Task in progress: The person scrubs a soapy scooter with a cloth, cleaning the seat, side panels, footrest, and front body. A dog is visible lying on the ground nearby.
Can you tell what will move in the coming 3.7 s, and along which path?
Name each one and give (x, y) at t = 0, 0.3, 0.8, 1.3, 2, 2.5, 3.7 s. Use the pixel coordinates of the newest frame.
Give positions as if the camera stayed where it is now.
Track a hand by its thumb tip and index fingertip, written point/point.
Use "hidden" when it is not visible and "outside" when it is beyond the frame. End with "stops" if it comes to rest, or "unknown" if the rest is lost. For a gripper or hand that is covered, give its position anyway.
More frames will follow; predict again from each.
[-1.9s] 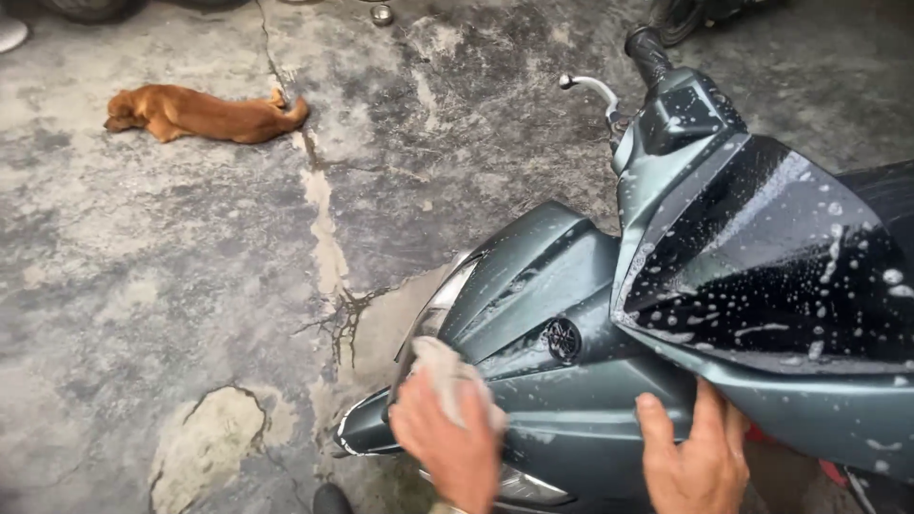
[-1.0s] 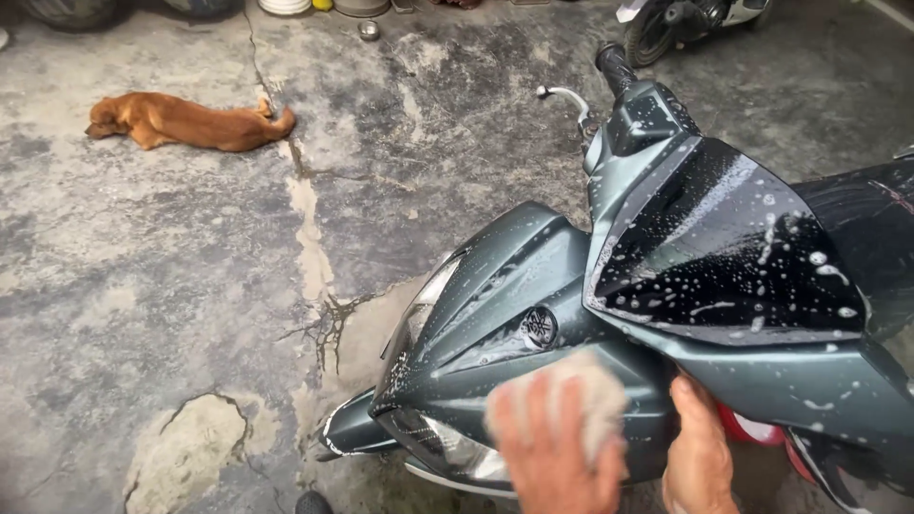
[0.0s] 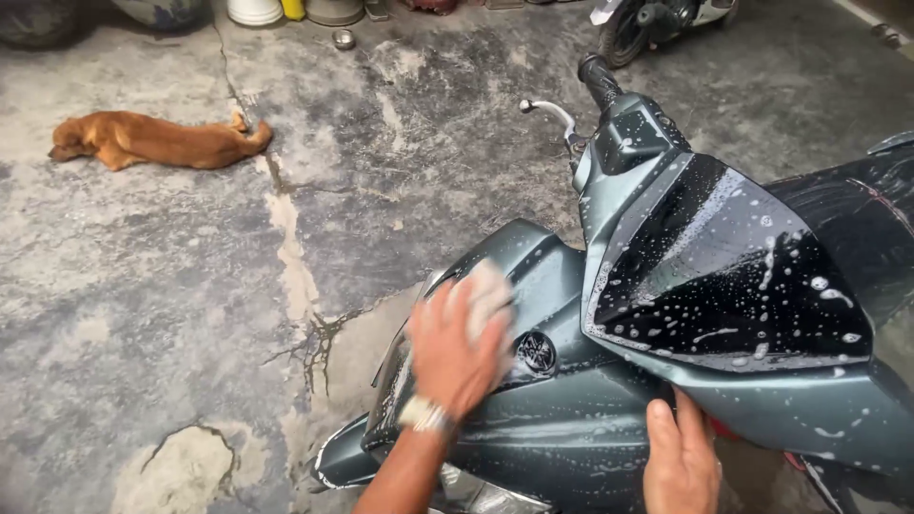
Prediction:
off-white washing cloth: (483, 303) (483, 275) (501, 387) (568, 418) outside (823, 224) (725, 281)
left hand: (509, 313)/(479, 281) (488, 292)/(479, 259) (525, 409)/(483, 370) (585, 446)/(562, 394) outside outside/(839, 225) (745, 304)/(697, 237)
right hand: (666, 404)/(682, 380) (650, 411)/(680, 384) (656, 408)/(667, 382) (664, 488)/(675, 444) outside outside outside

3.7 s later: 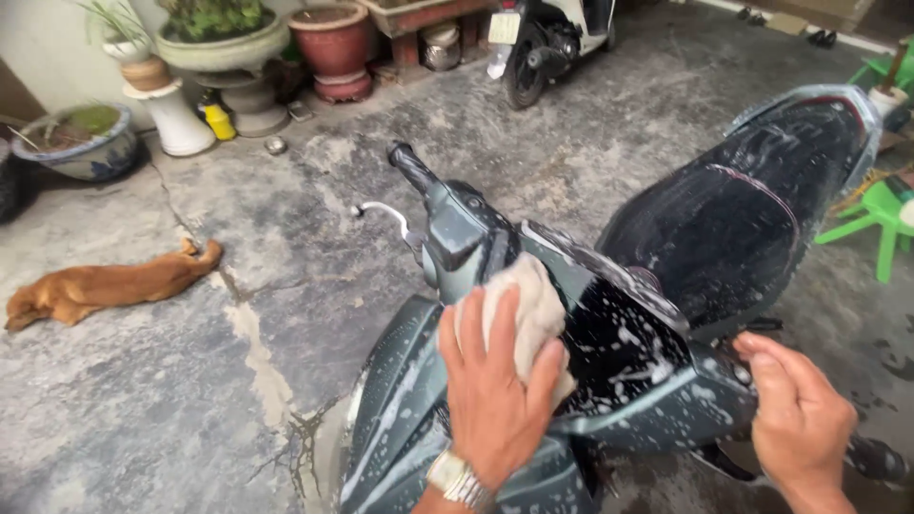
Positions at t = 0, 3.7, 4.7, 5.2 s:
off-white washing cloth: (526, 317) (369, 383) (360, 469) (342, 416)
left hand: (539, 333)/(501, 285) (370, 379)/(367, 372) (367, 472)/(333, 459) (341, 420)/(331, 407)
right hand: (764, 354)/(745, 341) (691, 459)/(700, 428) (541, 436)/(579, 405) (537, 436)/(572, 403)

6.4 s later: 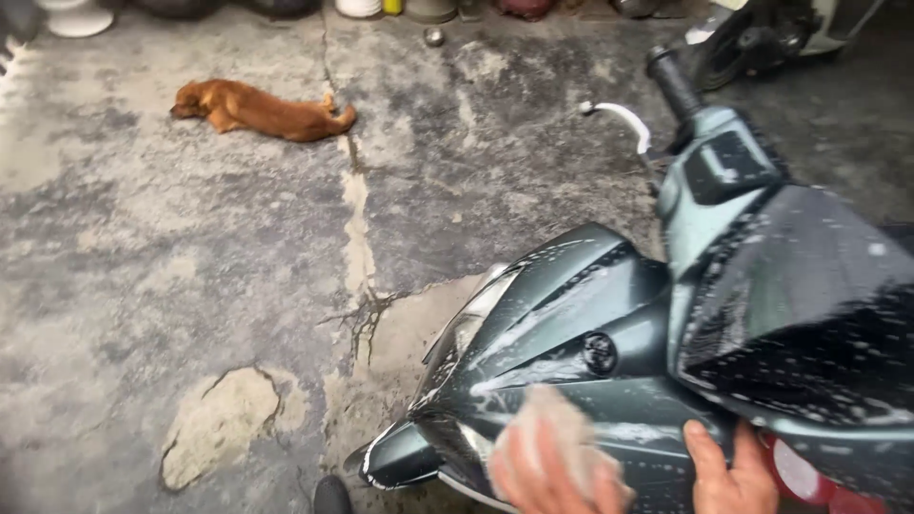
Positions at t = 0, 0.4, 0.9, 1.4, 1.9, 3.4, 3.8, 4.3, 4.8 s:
off-white washing cloth: (554, 440) (710, 444) (685, 437) (681, 459) (704, 453) (675, 472) (911, 179) (877, 184) outside
left hand: (600, 466)/(557, 411) (674, 436)/(654, 399) (549, 421)/(554, 356) (505, 421)/(564, 364) (494, 401)/(566, 363) (519, 319)/(589, 301) (781, 134)/(812, 137) (814, 79)/(821, 114) (810, 101)/(806, 139)
right hand: (696, 426)/(735, 410) (678, 513)/(693, 446) (628, 424)/(675, 406) (610, 416)/(671, 413) (640, 408)/(700, 415) (679, 441)/(712, 498) (851, 162)/outside (820, 177)/outside (879, 147)/outside

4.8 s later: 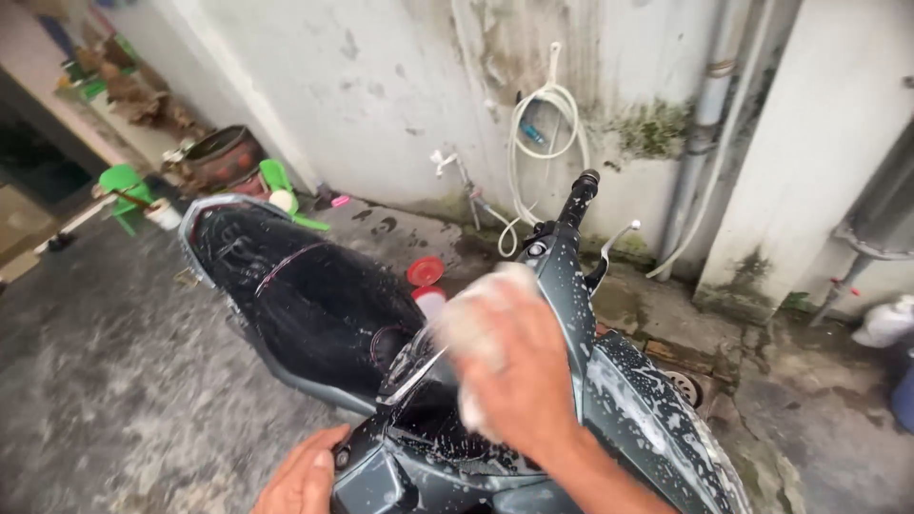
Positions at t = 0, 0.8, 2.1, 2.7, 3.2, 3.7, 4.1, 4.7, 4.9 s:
off-white washing cloth: (483, 326) (439, 328) (524, 299) (543, 304) (349, 402) (513, 326) (538, 289) (495, 285) (412, 371)
left hand: (315, 450)/(346, 429) (300, 436)/(324, 414) (403, 437)/(365, 376) (398, 430)/(365, 380) (261, 417)/(292, 383) (349, 418)/(350, 409) (346, 414)/(350, 406) (325, 418)/(346, 402) (302, 420)/(328, 392)
right hand: (444, 372)/(443, 307) (398, 324)/(448, 311) (506, 324)/(508, 276) (506, 323)/(529, 278) (300, 463)/(325, 415) (498, 351)/(512, 295) (526, 332)/(543, 279) (471, 285)/(489, 284) (366, 364)/(405, 348)

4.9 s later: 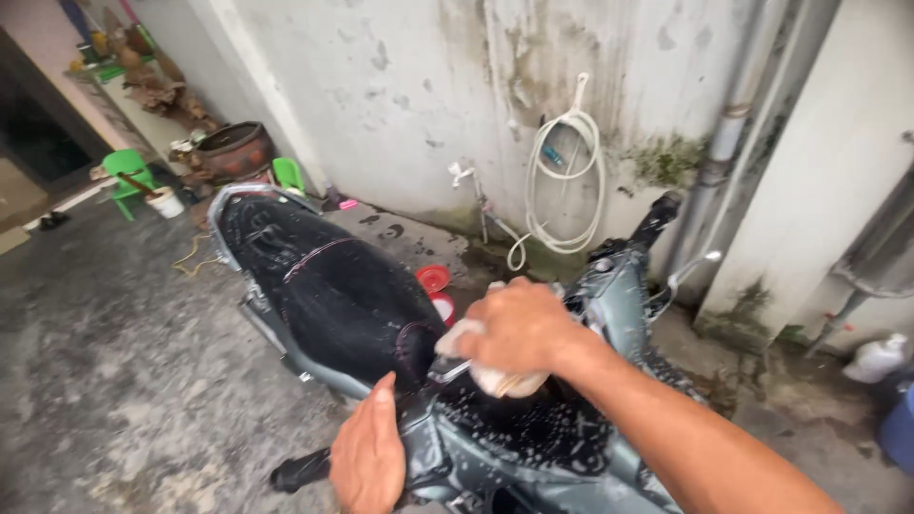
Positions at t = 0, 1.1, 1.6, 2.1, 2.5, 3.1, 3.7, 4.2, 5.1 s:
off-white washing cloth: (488, 354) (519, 358) (460, 342) (491, 328) (561, 400) outside outside outside (653, 385)
left hand: (375, 395)/(392, 374) (384, 470)/(376, 407) (451, 493)/(399, 430) (436, 493)/(403, 423) (411, 474)/(394, 406) outside/(534, 484) outside/(608, 464) (614, 513)/(607, 460) outside/(597, 463)
right hand: (451, 343)/(478, 334) (492, 374)/(527, 336) (434, 380)/(445, 342) (481, 351)/(495, 310) (550, 408)/(578, 377) outside outside (743, 509)/(765, 509) (633, 397)/(628, 364)

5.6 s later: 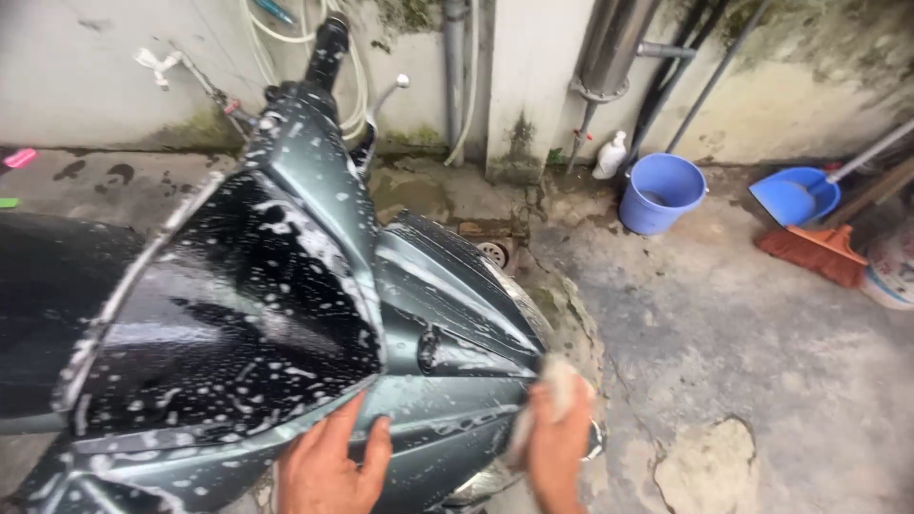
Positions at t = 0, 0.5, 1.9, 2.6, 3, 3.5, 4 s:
off-white washing cloth: (550, 397) (410, 425) (549, 386) (528, 422) (526, 328) (521, 353) (472, 365)
left hand: (377, 424)/(359, 384) (340, 426)/(349, 392) (358, 428)/(341, 394) (360, 424)/(343, 394) (353, 425)/(343, 391) (355, 425)/(342, 396) (353, 426)/(341, 401)
right hand: (535, 393)/(566, 375) (382, 474)/(386, 409) (556, 380)/(566, 380) (531, 422)/(546, 399) (515, 296)/(525, 292) (519, 331)/(530, 320) (443, 394)/(454, 341)

